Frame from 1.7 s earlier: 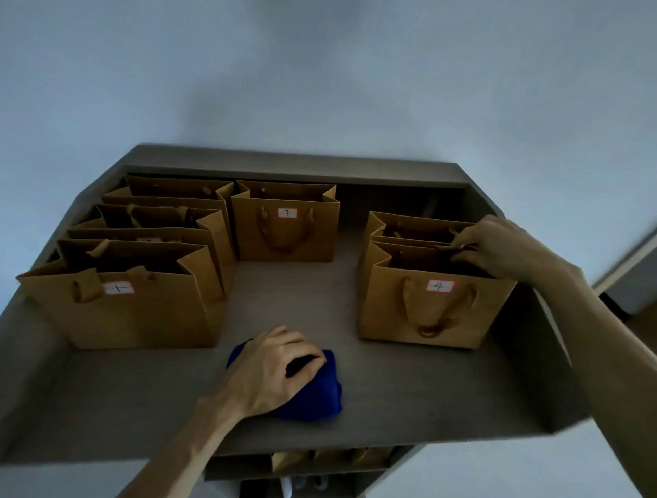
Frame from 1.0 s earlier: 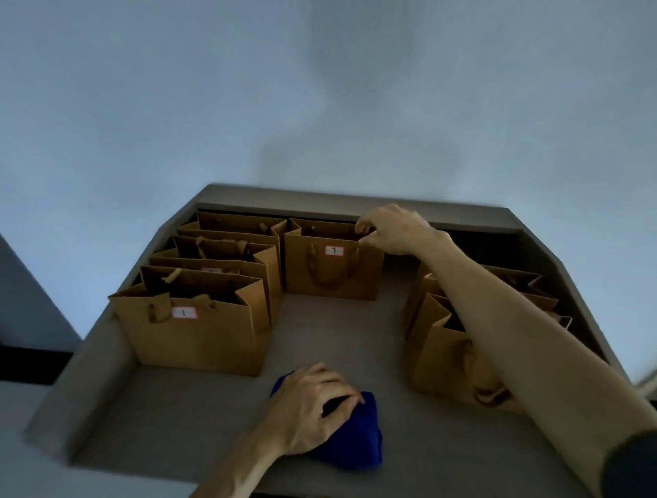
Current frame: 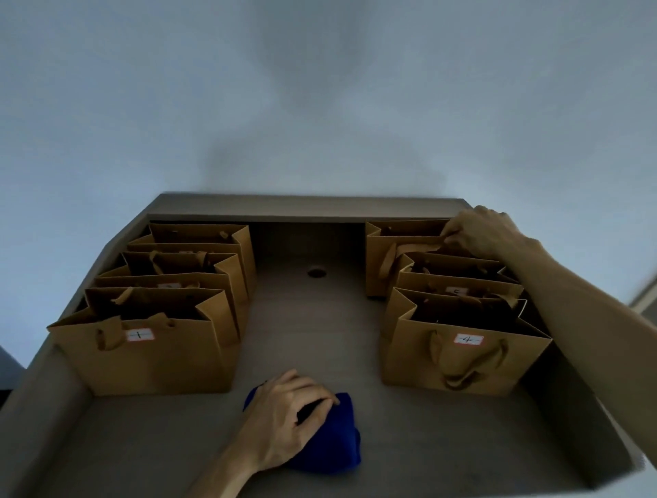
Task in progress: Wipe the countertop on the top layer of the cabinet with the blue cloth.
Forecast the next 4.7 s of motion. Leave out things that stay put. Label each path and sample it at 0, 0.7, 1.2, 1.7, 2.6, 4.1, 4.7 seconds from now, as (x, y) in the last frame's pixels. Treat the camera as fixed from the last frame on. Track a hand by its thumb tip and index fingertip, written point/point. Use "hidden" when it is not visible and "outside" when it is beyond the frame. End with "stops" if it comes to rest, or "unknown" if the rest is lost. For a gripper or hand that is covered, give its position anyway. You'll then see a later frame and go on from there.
blue cloth: (316, 431) (311, 431) (302, 394) (331, 336) (331, 272) (296, 396) (268, 415)
brown paper bag: (416, 249) (434, 245) stops
left hand: (334, 397)/(341, 396) (332, 464)/(343, 408) (339, 416)/(335, 386) (362, 355)/(357, 324) (354, 278)/(352, 264) (321, 417)/(322, 387) (248, 329)/(262, 317)
right hand: (448, 235)/(441, 233) (357, 347)/(345, 332) (374, 393)/(367, 397) (377, 399)/(374, 407) (369, 396)/(369, 398) (374, 397)/(368, 399) (282, 438)/(266, 410)

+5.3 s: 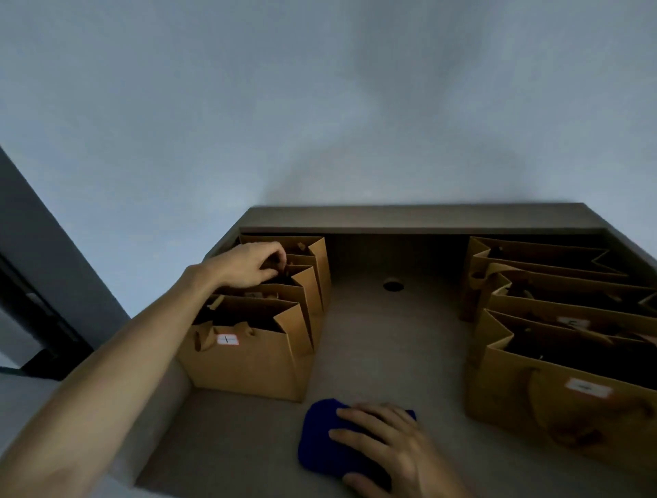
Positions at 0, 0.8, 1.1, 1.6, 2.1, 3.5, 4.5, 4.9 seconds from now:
blue cloth: (341, 442) (344, 436) (346, 439) (346, 442) (350, 454) (237, 409) (277, 345) (265, 409)
brown paper bag labeled 1: (244, 349) (244, 349) (244, 349) (247, 349) (318, 347) (398, 347) stops
brown paper bag labeled 2: (272, 289) (399, 299) (407, 305) (406, 289) stops
brown paper bag: (298, 256) (427, 240) (436, 248) (406, 249) stops
left hand: (275, 273)/(285, 264) (409, 254)/(420, 252) (420, 266)/(432, 257) (284, 299)/(293, 296) (341, 303)/(357, 298) (245, 418)/(247, 389) (295, 349)/(287, 327) (286, 422)/(283, 388)
right hand: (345, 462)/(328, 422) (350, 447)/(330, 414) (347, 459)/(331, 418) (345, 476)/(328, 424) (355, 488)/(334, 438) (373, 461)/(370, 446) (351, 468)/(341, 438) (352, 468)/(339, 436)

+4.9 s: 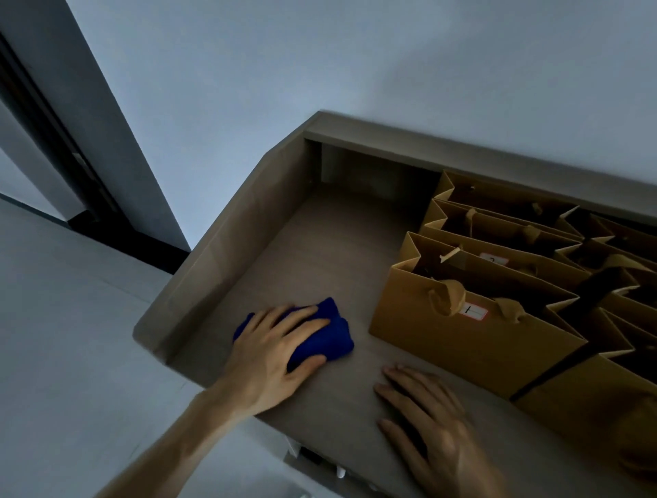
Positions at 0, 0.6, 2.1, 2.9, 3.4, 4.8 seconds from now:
blue cloth: (303, 335) (369, 221) (328, 228) (370, 411) (443, 446) (521, 146)
left hand: (324, 353)/(324, 319) (380, 230)/(379, 209) (337, 238)/(332, 216) (395, 445)/(396, 394) (405, 484)/(436, 401) (486, 158)/(512, 125)
right hand: (385, 418)/(374, 383) (387, 395)/(375, 378) (394, 398)/(383, 384) (457, 403)/(439, 389) outside/(450, 418) (544, 173)/(541, 140)

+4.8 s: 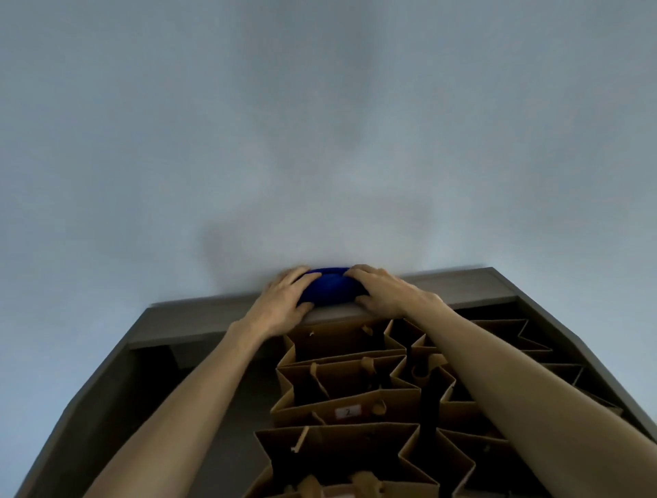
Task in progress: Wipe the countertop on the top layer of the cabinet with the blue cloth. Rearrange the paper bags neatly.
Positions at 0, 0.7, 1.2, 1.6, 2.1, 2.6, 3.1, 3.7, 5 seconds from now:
brown paper bag labeled 1: (344, 469) (344, 469) (344, 469) (344, 469) (345, 495) outside outside outside outside
brown paper bag labeled 2: (347, 398) (347, 398) (339, 413) (345, 417) (356, 397) (274, 404) (209, 418) (195, 422) (195, 422)
brown paper bag: (342, 349) (342, 349) (342, 349) (342, 349) (341, 348) (264, 363) (206, 367) stops
brown paper bag labeled 5: (539, 390) (539, 390) (539, 390) (539, 390) (539, 390) (539, 390) (539, 390) (539, 390) (514, 410)
brown paper bag labeled 4: (498, 470) (498, 470) (498, 470) (498, 470) (498, 470) (498, 470) (498, 470) (498, 470) outside
left hand: (311, 303)/(318, 270) (309, 396)/(322, 385) (312, 374)/(320, 352) (328, 360)/(332, 342) (334, 431)/(338, 398) (242, 432)/(251, 410) (184, 452)/(198, 420) (463, 438)/(468, 424) (482, 389)/(482, 380)
right hand: (358, 298)/(344, 273) (367, 424)/(361, 405) (370, 441)/(363, 426) (372, 440)/(364, 425) (385, 419)/(388, 406) (334, 429)/(334, 413) (322, 433)/(320, 418) (577, 472)/(560, 445) (606, 489)/(600, 485)

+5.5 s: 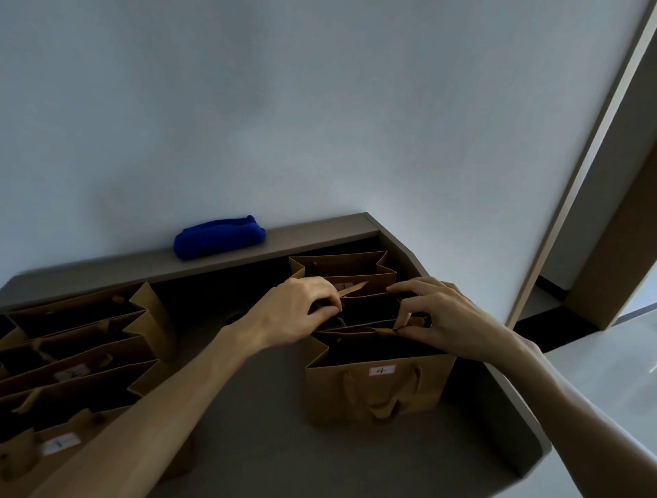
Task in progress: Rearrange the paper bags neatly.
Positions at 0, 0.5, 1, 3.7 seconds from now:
brown paper bag labeled 1: (67, 433) (67, 433) (67, 433) (13, 465)
brown paper bag: (343, 271) (343, 271) (344, 275) (215, 282)
brown paper bag labeled 5: (364, 315) (359, 303) (363, 309) (200, 321)
brown paper bag labeled 4: (378, 375) (375, 366) (376, 370) (234, 378)
left hand: (337, 307)/(343, 304) (339, 294)/(345, 261) (348, 313)/(355, 305) (3, 495)/(44, 481)
right hand: (394, 332)/(398, 332) (384, 318)/(386, 317) (385, 329)/(385, 327) (264, 296)/(250, 306)

